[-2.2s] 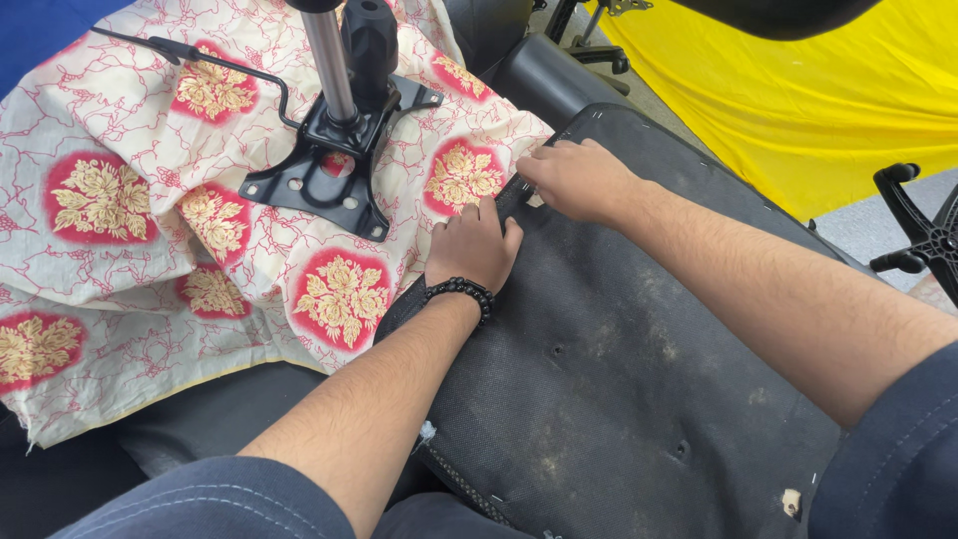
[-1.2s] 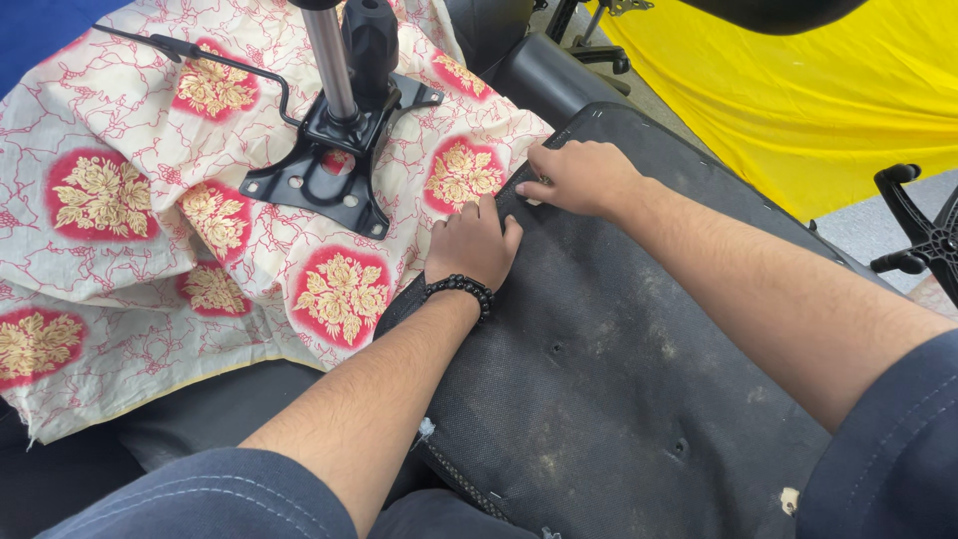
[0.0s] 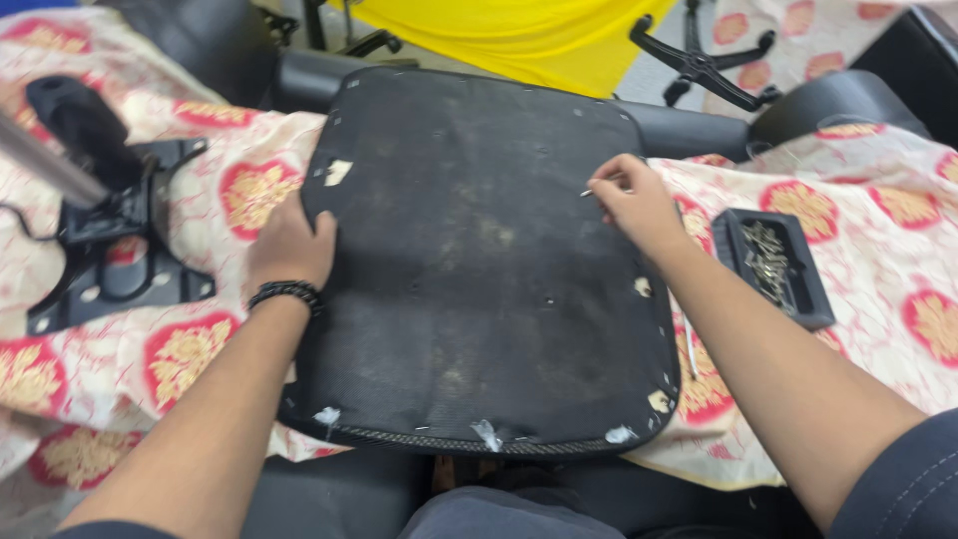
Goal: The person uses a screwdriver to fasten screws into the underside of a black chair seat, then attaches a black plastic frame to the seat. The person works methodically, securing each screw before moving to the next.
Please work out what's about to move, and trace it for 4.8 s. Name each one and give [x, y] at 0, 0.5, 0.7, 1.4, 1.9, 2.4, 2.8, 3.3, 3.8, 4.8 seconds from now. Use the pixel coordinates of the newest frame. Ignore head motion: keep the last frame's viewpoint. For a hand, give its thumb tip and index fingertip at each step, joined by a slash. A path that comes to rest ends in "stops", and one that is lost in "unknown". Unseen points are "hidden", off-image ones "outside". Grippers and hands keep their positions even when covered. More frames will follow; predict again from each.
black chair seat: [482, 255] [480, 248] [462, 274] stops
small metal screw: [587, 192] [770, 263] hidden hidden hidden hidden hidden hidden hidden hidden
left hand: [325, 217]/[292, 198] [313, 259]/[274, 236] [424, 292]/[414, 269] [733, 479]/[727, 466] outside outside outside outside outside outside
right hand: [594, 185]/[598, 184] [775, 273]/[778, 262] [760, 264]/[760, 256] [788, 355]/[767, 362] outside outside outside outside outside outside

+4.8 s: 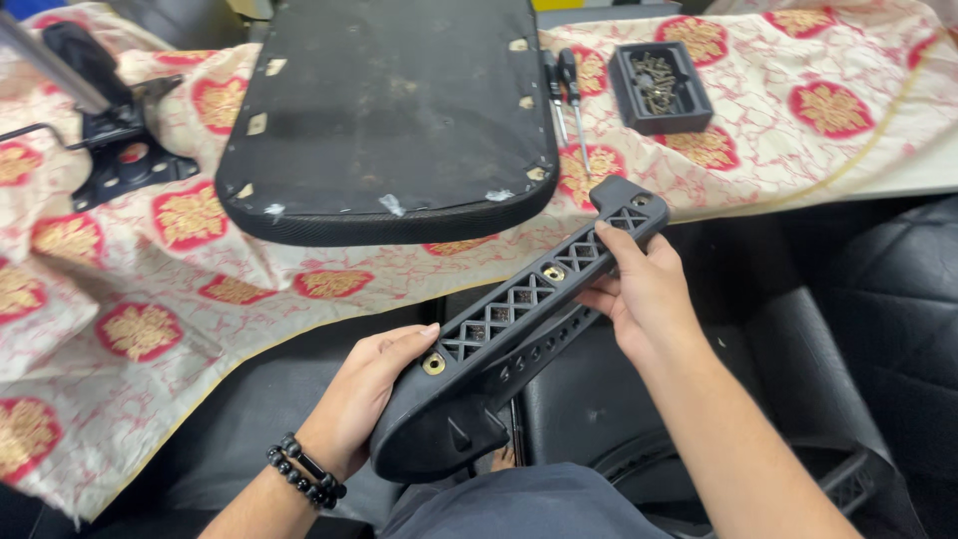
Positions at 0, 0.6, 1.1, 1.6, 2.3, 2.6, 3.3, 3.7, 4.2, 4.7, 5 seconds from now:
black chair seat: [392, 108] [392, 108] [392, 108] [392, 108] [421, 132] [406, 119] [407, 117] [408, 105] [409, 92] stops
black plastic armrest frame: [516, 317] [296, 433] outside outside outside outside [97, 155] [175, 88] [223, 74] [230, 50] [237, 54]
left hand: [431, 329]/[458, 348] [313, 377]/[331, 390] [118, 467]/[165, 462] [79, 426]/[169, 420] [32, 315]/[89, 325] [55, 284]/[110, 304] [113, 116]/[151, 154] [174, 31]/[200, 54] [218, 37]/[223, 35] [230, 10]/[259, 30] [226, 10]/[258, 31]
right hand: [620, 223]/[605, 226] [429, 286]/[427, 272] [232, 313]/[232, 303] [79, 248]/[79, 230] [417, 219]/[429, 257] [409, 200]/[411, 235] [412, 179]/[415, 213] [439, 156]/[435, 180] [458, 152]/[442, 174] stops

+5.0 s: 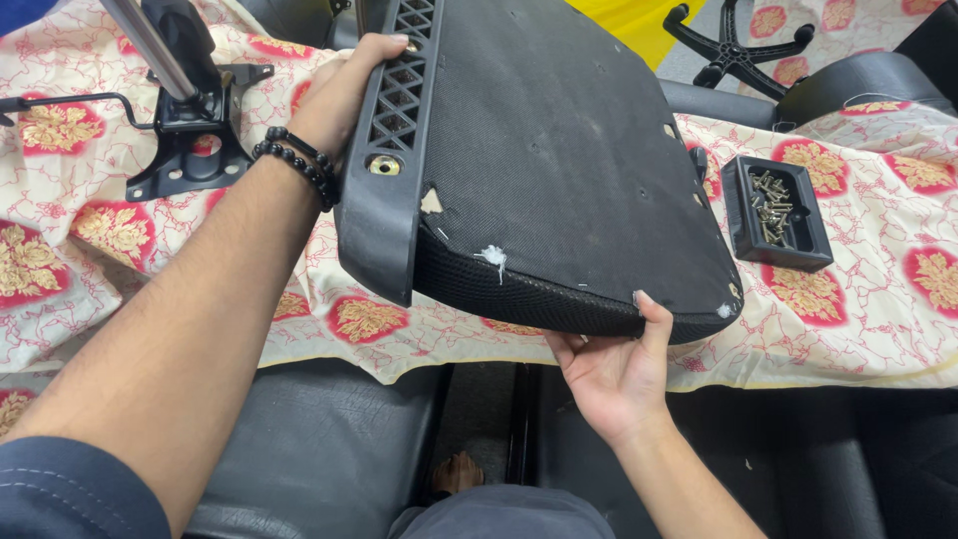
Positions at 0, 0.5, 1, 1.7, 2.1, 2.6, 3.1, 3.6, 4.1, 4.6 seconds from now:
black chair seat: [551, 162] [548, 168] [541, 176] [532, 160] [570, 162] [580, 142] [575, 128] [551, 123] [543, 132] [536, 127]
black plastic armrest frame: [397, 105] [398, 128] [401, 136] [400, 134] [397, 140] [412, 135] [408, 133] [412, 139] [415, 142] [406, 153]
left hand: [395, 39]/[416, 66] [410, 66]/[428, 94] [410, 82]/[417, 107] [407, 72]/[417, 96] [405, 85]/[409, 101] [421, 101]/[412, 116] [392, 74]/[404, 96] [407, 83]/[397, 102] [390, 82]/[395, 98] [370, 82]/[393, 93]
right hand: [642, 292]/[588, 286] [637, 299]/[574, 295] [637, 305]/[578, 388] [560, 201]/[547, 212] [445, 174]/[450, 132] [453, 95]/[464, 80] [444, 84]/[455, 59] [444, 98]/[462, 63] [381, 127]/[437, 36] [381, 109]/[423, 3]

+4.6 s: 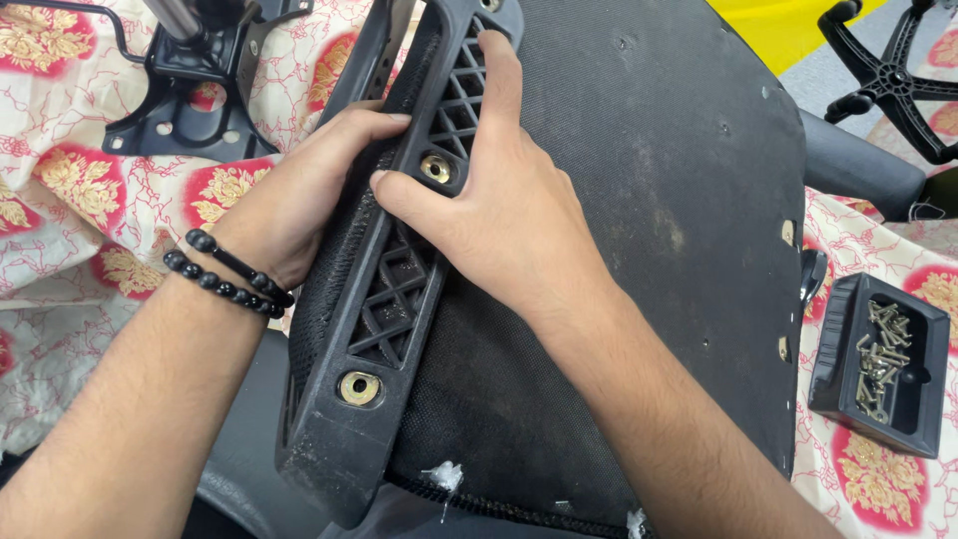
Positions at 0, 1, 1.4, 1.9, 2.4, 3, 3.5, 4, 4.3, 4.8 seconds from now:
black chair seat: [599, 255] [570, 258] [562, 259] [572, 254] [586, 259] [596, 249] [594, 257] [588, 270] [605, 272] [592, 276]
black plastic armrest frame: [412, 232] [424, 255] [419, 252] [414, 236] [413, 229] [409, 218] [412, 228] [403, 255] [400, 254] [394, 270]
left hand: [387, 117]/[421, 128] [394, 126]/[419, 134] [390, 126]/[412, 132] [408, 113]/[422, 127] [420, 108]/[403, 129] [407, 99]/[416, 116] [420, 96]/[429, 123] [417, 104]/[434, 120] [402, 99]/[422, 130] [392, 112]/[413, 143]
right hand: [383, 184]/[493, 24] [412, 207]/[495, 111] [440, 198]/[502, 123] [448, 173]/[491, 90] [456, 175]/[487, 111] [442, 204]/[472, 123] [410, 338]/[414, 196] [399, 423]/[401, 279] [379, 439]/[381, 326] outside/[373, 348]

